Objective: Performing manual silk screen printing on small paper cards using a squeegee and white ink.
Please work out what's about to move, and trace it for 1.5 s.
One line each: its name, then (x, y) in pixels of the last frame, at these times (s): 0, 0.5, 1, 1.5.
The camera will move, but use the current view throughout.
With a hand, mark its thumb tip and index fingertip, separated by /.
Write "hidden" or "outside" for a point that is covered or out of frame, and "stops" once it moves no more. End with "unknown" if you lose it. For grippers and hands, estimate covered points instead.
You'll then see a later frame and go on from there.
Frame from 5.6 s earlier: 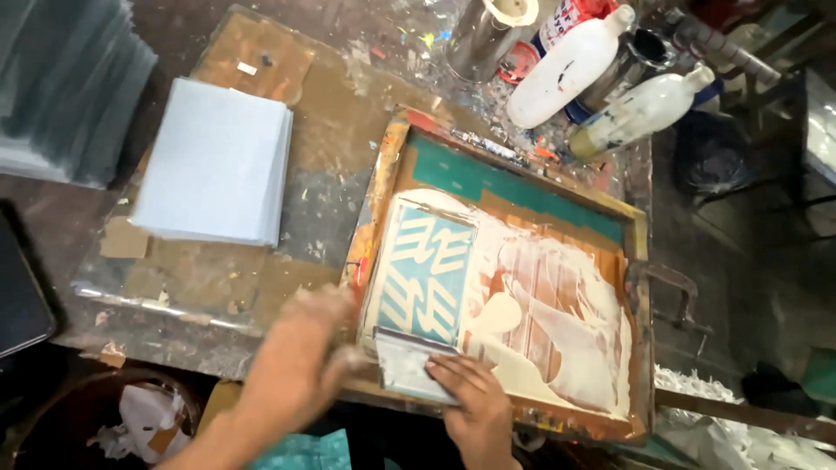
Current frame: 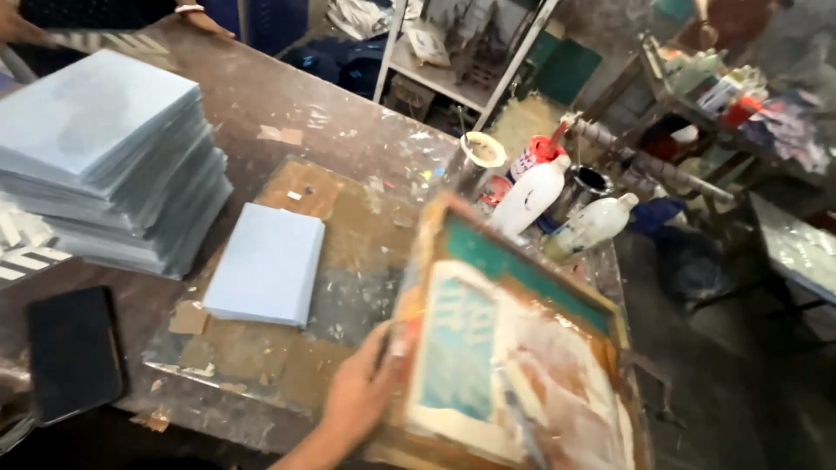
wooden silk screen frame: (516, 352) (537, 353) (553, 354) (513, 363)
squeegee: hidden hidden (632, 443) (512, 453)
left hand: (400, 349)/(392, 323) (457, 420)/(454, 362) (444, 376)/(446, 330) (394, 369)/(374, 336)

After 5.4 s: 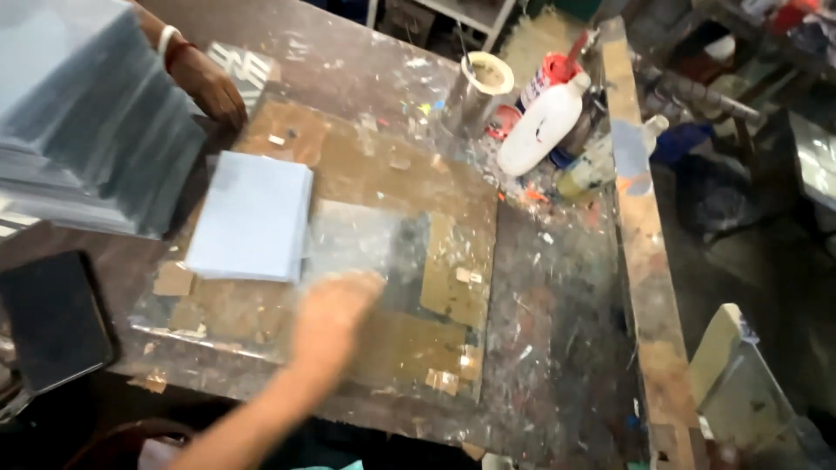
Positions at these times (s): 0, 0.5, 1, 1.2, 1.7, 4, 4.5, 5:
wooden silk screen frame: hidden hidden (542, 307) (499, 321) (490, 324) hidden hidden (626, 289)
squeegee: hidden hidden (590, 427) (483, 410) (429, 283) hidden hidden (754, 421)
translucent plastic sheet: (350, 248) (434, 292) (414, 284) hidden hidden hidden hidden hidden
translucent plastic sheet: hidden hidden hidden hidden hidden (432, 292) (434, 308) (433, 316)
left hand: (364, 313)/(376, 285) (477, 396)/(464, 332) (428, 354)/(423, 300) (369, 332)/(361, 313) (414, 306)/(417, 283) (388, 316)/(387, 302) (473, 430)/(465, 360) (465, 437)/(468, 377)

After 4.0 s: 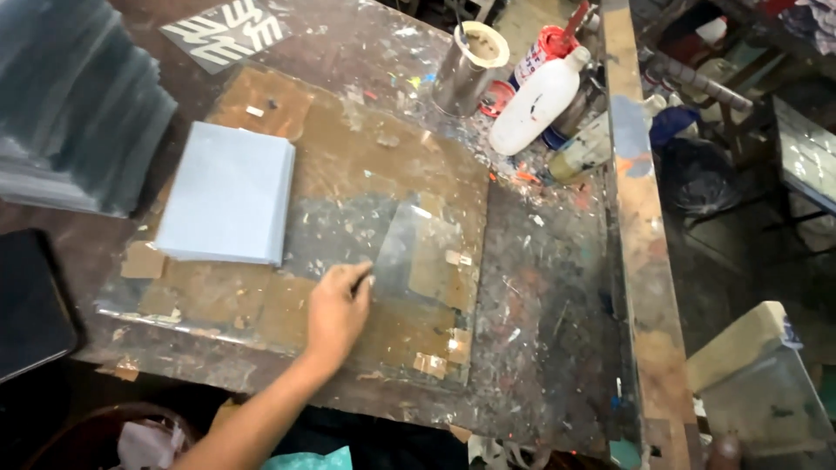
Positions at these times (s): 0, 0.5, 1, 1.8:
wooden silk screen frame: hidden hidden (614, 254) (491, 281)
squeegee: hidden hidden (731, 384) (492, 361)
translucent plastic sheet: (415, 255) (417, 271) (416, 279) hidden
left hand: (368, 279)/(367, 264) (454, 393)/(448, 324) (446, 400)/(450, 341) (362, 311)/(363, 274)

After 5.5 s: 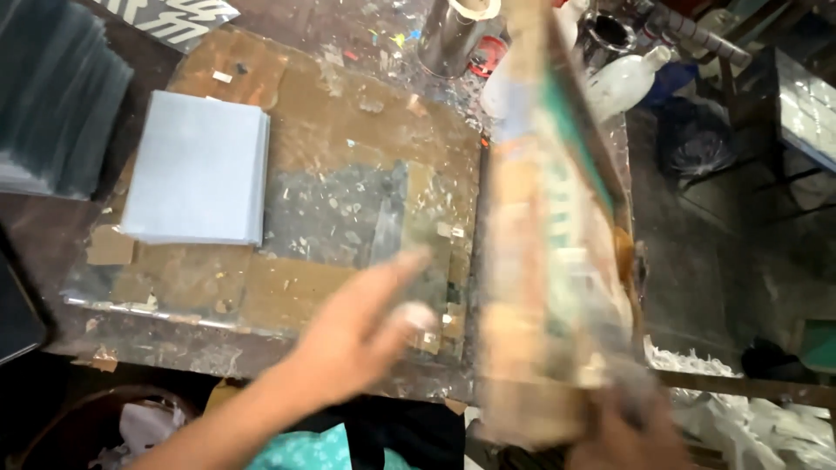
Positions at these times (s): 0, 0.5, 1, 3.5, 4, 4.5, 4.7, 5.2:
wooden silk screen frame: (555, 228) (480, 266) (483, 254) hidden (543, 220) (453, 265) (462, 267) (464, 267)
squeegee: (620, 366) (417, 327) (402, 304) hidden (623, 328) (584, 349) (535, 308) (498, 357)
translucent plastic sheet: hidden hidden hidden (406, 205) (398, 248) hidden hidden hidden
left hand: (428, 332)/(423, 268) (362, 271)/(349, 250) (364, 350)/(376, 314) (448, 298)/(439, 245) (414, 332)/(413, 279) (315, 277)/(312, 260) (314, 280)/(310, 258) (331, 297)/(307, 264)
right hand: (574, 378)/(587, 349) (450, 346)/(437, 318) (429, 354)/(412, 315) unknown

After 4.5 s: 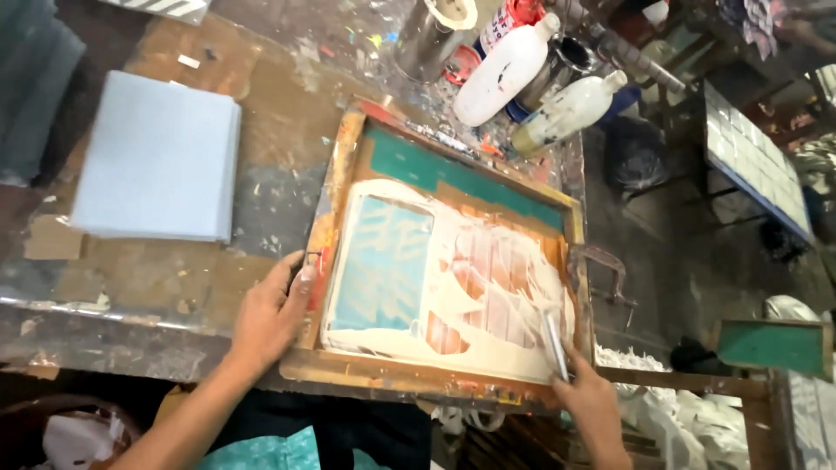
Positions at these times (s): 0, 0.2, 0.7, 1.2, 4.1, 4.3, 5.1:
wooden silk screen frame: (444, 261) (452, 264) (455, 264) (464, 267) hidden hidden (454, 264)
squeegee: (555, 342) (514, 303) (480, 350) (399, 220) hidden hidden (394, 222)
translucent plastic sheet: hidden hidden hidden hidden (387, 256) (389, 230) hidden
left hand: (308, 271)/(302, 253) (305, 273)/(299, 251) (324, 291)/(298, 258) (378, 246)/(379, 220) (424, 384)/(420, 312) (411, 317)/(406, 255) (374, 250)/(377, 225)
right hand: (553, 373)/(566, 341) (493, 328)/(512, 313) (500, 376)/(495, 345) (419, 255)/(409, 224) unknown

